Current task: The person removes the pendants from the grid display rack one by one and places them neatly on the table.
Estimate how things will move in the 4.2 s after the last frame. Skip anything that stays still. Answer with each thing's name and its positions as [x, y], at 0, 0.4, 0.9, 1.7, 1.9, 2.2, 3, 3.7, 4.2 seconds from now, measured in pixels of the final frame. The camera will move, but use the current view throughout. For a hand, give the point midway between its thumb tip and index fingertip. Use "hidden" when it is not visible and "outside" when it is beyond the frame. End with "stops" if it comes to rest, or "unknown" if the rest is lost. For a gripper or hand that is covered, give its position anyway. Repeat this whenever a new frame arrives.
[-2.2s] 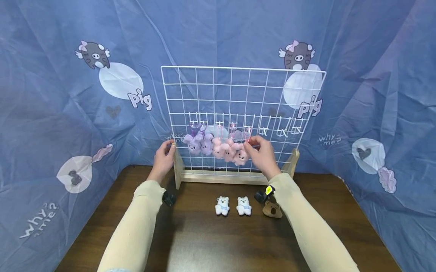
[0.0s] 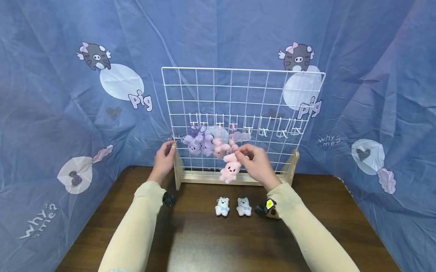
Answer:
pink plush bunny pendant: [230, 171] [220, 179] [210, 190] [204, 200] [202, 204] [201, 206] [200, 205] stops
right hand: [232, 152] [222, 162] [211, 171] [204, 184] [202, 187] [201, 190] [202, 189] [203, 189] [210, 181]

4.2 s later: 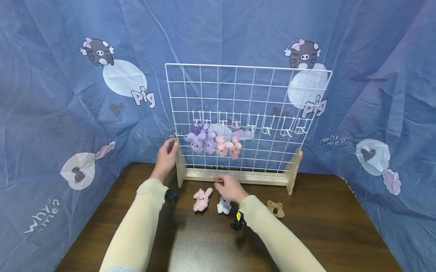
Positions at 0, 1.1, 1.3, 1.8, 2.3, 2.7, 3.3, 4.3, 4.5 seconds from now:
pink plush bunny pendant: [235, 150] [235, 150] [235, 149] [236, 149] [232, 152] [232, 154] [232, 157] [234, 159] [235, 162]
right hand: [212, 179] [233, 146] [233, 143] [233, 138] [230, 140] [231, 141] [233, 141] [235, 142] [236, 146]

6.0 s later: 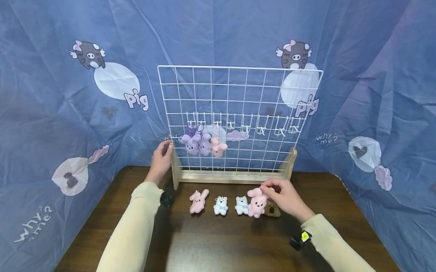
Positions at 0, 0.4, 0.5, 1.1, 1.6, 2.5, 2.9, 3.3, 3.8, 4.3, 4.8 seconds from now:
pink plush bunny pendant: [258, 204] [266, 220] [269, 226] [273, 236] stops
right hand: [256, 186] [262, 199] [264, 204] [265, 215] [265, 219] [267, 206] [259, 190] [242, 165] [224, 146] [217, 143] [215, 139]

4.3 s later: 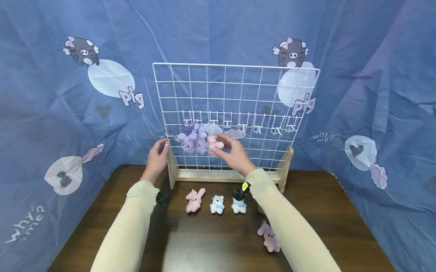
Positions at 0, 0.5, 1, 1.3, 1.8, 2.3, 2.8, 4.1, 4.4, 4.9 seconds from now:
pink plush bunny pendant: [214, 146] [213, 149] [215, 153] [217, 155] [214, 156] [215, 160] [222, 181] [241, 225] [242, 230] [241, 234]
right hand: [213, 141] [211, 137] [210, 140] [212, 140] [214, 139] [215, 143] [221, 162] [236, 206] [236, 211] [236, 216]

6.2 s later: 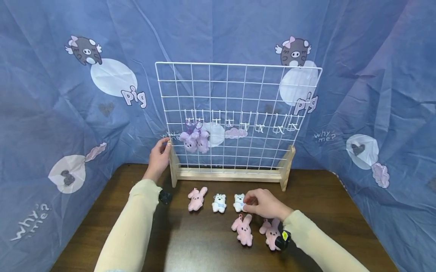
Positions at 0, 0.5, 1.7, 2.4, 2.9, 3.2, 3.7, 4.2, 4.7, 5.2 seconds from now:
purple plush bunny pendant: [203, 143] [203, 143] [203, 143] [201, 147] [200, 149] [198, 148] [196, 149] [196, 153] [203, 161] [209, 173]
right hand: [240, 201] [229, 170] [202, 133] [199, 131] [197, 134] [199, 134] [197, 135] [196, 136] [202, 144] [208, 157]

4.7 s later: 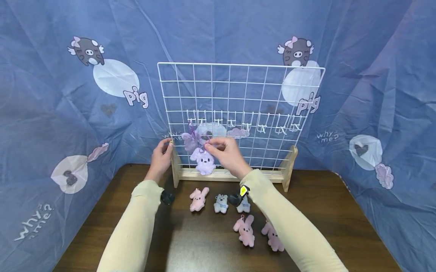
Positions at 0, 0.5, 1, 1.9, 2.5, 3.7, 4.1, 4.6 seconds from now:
purple plush bunny pendant: [204, 162] [210, 174] [215, 186] [215, 207] [215, 226] [215, 237] stops
right hand: [204, 145] [209, 157] [212, 169] [217, 189] [216, 208] [218, 218] [220, 208] [218, 190]

